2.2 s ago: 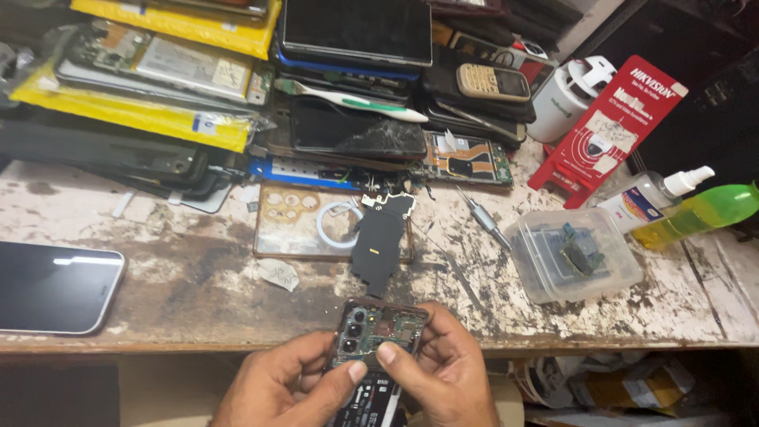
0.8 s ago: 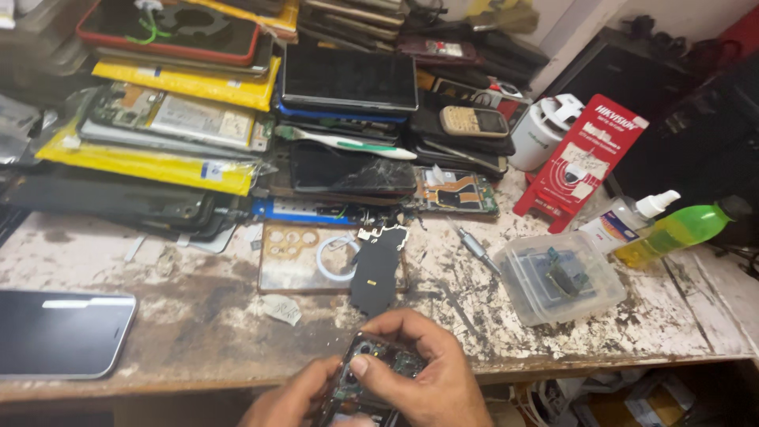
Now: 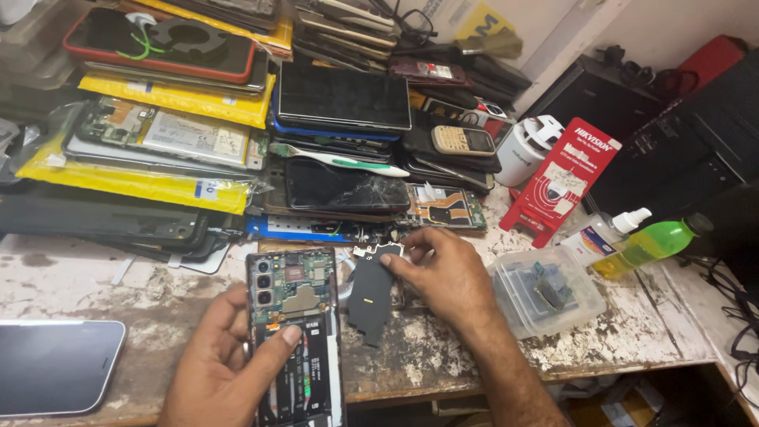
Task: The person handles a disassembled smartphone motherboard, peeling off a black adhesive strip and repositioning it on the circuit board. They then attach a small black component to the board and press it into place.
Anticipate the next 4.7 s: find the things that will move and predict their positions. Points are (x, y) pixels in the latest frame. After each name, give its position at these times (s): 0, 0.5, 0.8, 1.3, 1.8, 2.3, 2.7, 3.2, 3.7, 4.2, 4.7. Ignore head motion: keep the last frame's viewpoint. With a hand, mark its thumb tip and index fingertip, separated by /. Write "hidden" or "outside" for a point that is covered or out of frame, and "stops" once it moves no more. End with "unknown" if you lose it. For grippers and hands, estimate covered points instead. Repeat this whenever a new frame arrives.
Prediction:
opened smartphone with exposed motherboard: (296, 344) (302, 342) (304, 340) (307, 345) (300, 344) (300, 343) (306, 341) (338, 342) (336, 340) (330, 337) (332, 334)
flat black adhesive sheet: (370, 297) (369, 293) (414, 294) (418, 326) (424, 341) (436, 358) stops
small black motherboard cover component: hidden (367, 269) (367, 269) (367, 269) (367, 269) (375, 274) (383, 264) (421, 268) (395, 279) (371, 296) (367, 285)
left hand: (286, 338)/(276, 292) (294, 333)/(286, 284) (295, 330)/(284, 285) (303, 325)/(293, 286) (293, 333)/(281, 285) (292, 332)/(282, 285) (301, 334)/(293, 285) (336, 332)/(322, 281) (339, 306)/(347, 289) (337, 300)/(331, 311) (336, 296)/(332, 312)
right hand: (389, 263)/(410, 249) (404, 258)/(412, 250) (445, 245)/(445, 235) (444, 272)/(443, 255) (431, 293)/(434, 279) (375, 295)/(384, 271) (391, 274)/(383, 259) (435, 283)/(421, 269) (413, 287)/(400, 284) (363, 317)/(362, 288) (366, 294)/(369, 282)

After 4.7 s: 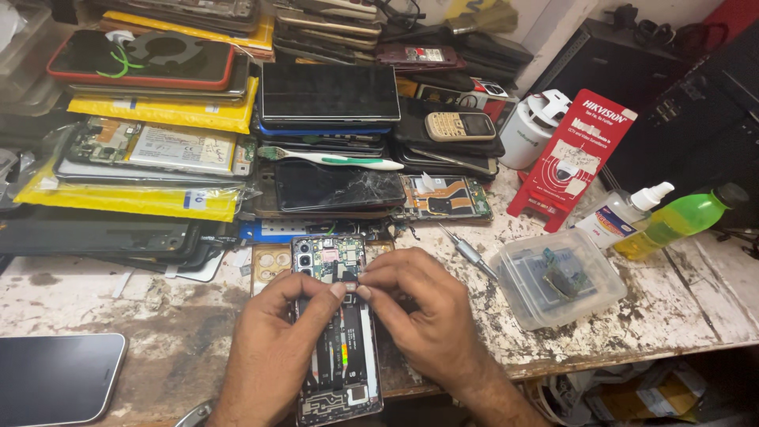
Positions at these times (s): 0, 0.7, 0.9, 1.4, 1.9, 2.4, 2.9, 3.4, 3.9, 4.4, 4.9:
opened smartphone with exposed motherboard: (336, 332) (335, 332) (336, 333) (336, 333) (323, 345) (333, 354) (345, 372) stops
small black motherboard cover component: (349, 286) (349, 290) (351, 292) (350, 295) (347, 317) (367, 326) (363, 298) (353, 307) (353, 309) (349, 311) (340, 309)
left hand: (337, 295)/(335, 310) (339, 296)/(333, 308) (338, 294)/(331, 308) (339, 299)/(332, 306) (324, 316)/(319, 327) (343, 330)/(339, 325) (345, 341)/(309, 264) (344, 340)/(325, 276) (341, 345)/(321, 272) (343, 343)/(318, 267) (324, 330)/(316, 268)
right hand: (364, 292)/(366, 280) (365, 291)/(362, 281) (367, 289)/(365, 280) (369, 285)/(373, 281) (409, 258)/(401, 246) (399, 308)/(394, 320) (393, 319)/(390, 287) (381, 326)/(372, 293) (381, 328)/(370, 297) (379, 334)/(356, 293) (380, 324)/(353, 287)

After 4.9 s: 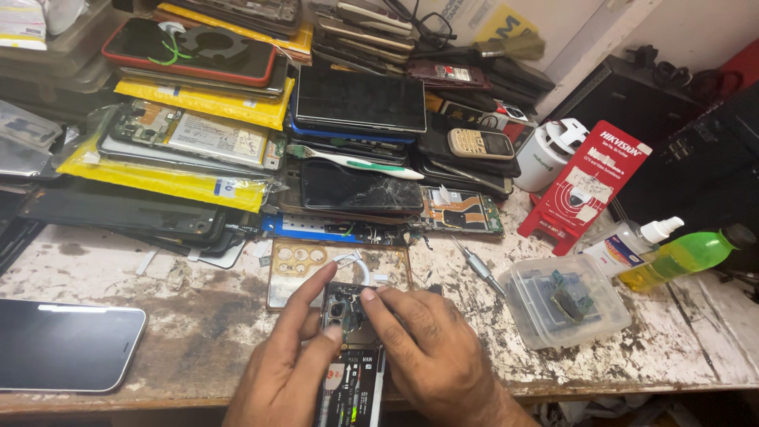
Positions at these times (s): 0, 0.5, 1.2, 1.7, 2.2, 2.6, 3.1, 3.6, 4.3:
opened smartphone with exposed motherboard: (351, 370) (347, 373) (349, 378) (350, 381) (351, 383) (348, 391) (347, 396) (347, 408) (346, 406)
small black motherboard cover component: (353, 310) (353, 313) (353, 318) (351, 320) (352, 322) (353, 333) (351, 335) (364, 350) (362, 346)
left hand: (332, 330)/(329, 269) (314, 312)/(326, 279) (322, 305)/(328, 284) (320, 307)/(329, 291) (318, 324)/(332, 293) (335, 326)/(337, 308) (332, 331)/(337, 318) (343, 344)/(345, 325) (341, 341)/(337, 324)
right hand: (389, 329)/(368, 289) (374, 333)/(373, 316) (376, 331)/(380, 320) (381, 339)/(373, 315) (378, 337)/(371, 314) (365, 354)/(362, 320) (366, 350)/(367, 321) (385, 340)/(374, 328) (382, 351)/(377, 330)

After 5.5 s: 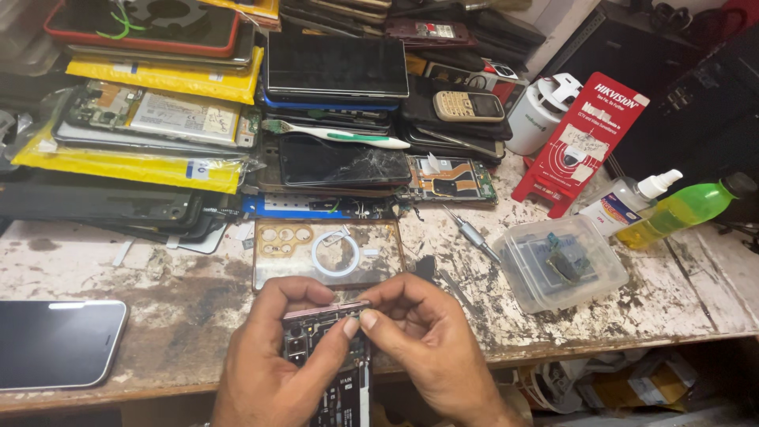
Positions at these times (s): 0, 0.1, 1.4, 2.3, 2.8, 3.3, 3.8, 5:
opened smartphone with exposed motherboard: (334, 382) (329, 380) (340, 358) (348, 364) (345, 344) (349, 351) (350, 351) (362, 357)
small black motherboard cover component: (340, 325) (332, 323) (355, 314) (357, 310) (352, 308) (357, 302) (358, 306) (372, 302)
left hand: (352, 323)/(333, 295) (338, 328)/(321, 296) (338, 313)/(341, 297) (333, 305)/(351, 298) (317, 297)/(330, 285) (325, 295)/(344, 288) (324, 294)/(341, 287) (335, 308)/(350, 279)
right hand: (370, 315)/(363, 303) (370, 325)/(362, 306) (379, 313)/(382, 303) (387, 310)/(390, 303) (380, 304)/(382, 301) (391, 301)/(392, 295) (393, 301)/(396, 295) (367, 300)/(377, 289)

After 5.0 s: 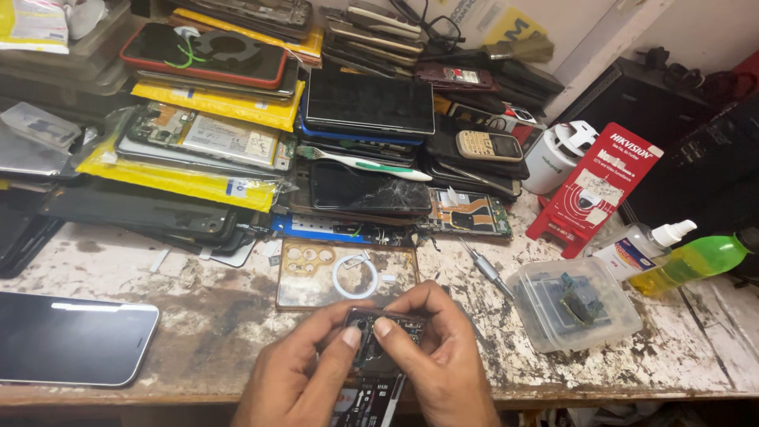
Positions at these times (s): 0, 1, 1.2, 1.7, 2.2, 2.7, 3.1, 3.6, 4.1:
opened smartphone with exposed motherboard: (374, 383) (360, 377) (359, 382) (350, 381) (349, 383) (347, 386) (344, 382) stops
small black motherboard cover component: (387, 329) (380, 322) (377, 327) (371, 329) (369, 329) (370, 334) (365, 324) (367, 321) (365, 316)
left hand: (352, 332)/(368, 304) (336, 327)/(351, 294) (358, 324)/(357, 306) (348, 321)/(348, 302) (353, 332)/(346, 306) (350, 335)/(342, 311) (350, 329)/(339, 301) (354, 323)/(343, 291) (352, 321)/(341, 291)
right hand: (381, 326)/(391, 316) (377, 329)/(381, 310) (374, 340)/(383, 318) (378, 343)/(380, 316) (380, 334)/(380, 321) (392, 338)/(393, 330) (402, 320)/(380, 319) (388, 336)/(381, 327) (386, 329)/(385, 320)

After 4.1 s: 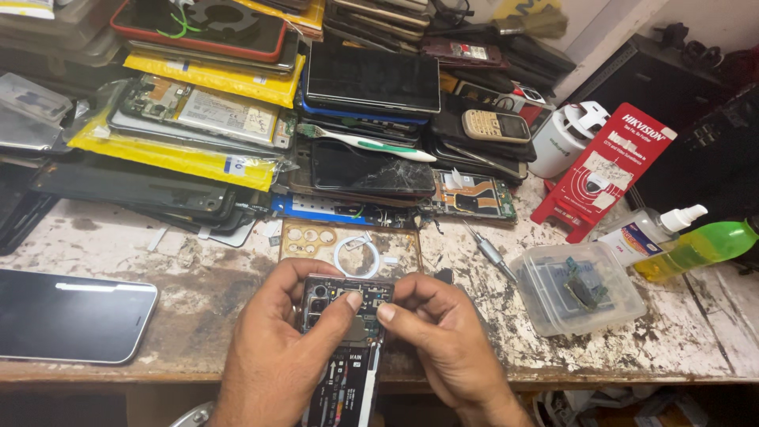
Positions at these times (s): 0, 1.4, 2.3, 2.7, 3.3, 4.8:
opened smartphone with exposed motherboard: (344, 357) (348, 357) (349, 357) (349, 358) (354, 365) (362, 370)
small black motherboard cover component: (366, 298) (372, 301) (366, 297) (365, 300) (429, 254) (404, 270)
left hand: (353, 302)/(342, 272) (358, 313)/(344, 290) (367, 324)/(348, 287) (365, 327)/(346, 288) (369, 333)/(345, 294) (376, 332)/(367, 299)
right hand: (387, 311)/(387, 302) (396, 312)/(384, 290) (401, 310)/(399, 279) (392, 324)/(396, 284) (459, 270)/(455, 262) (396, 314)/(394, 304)

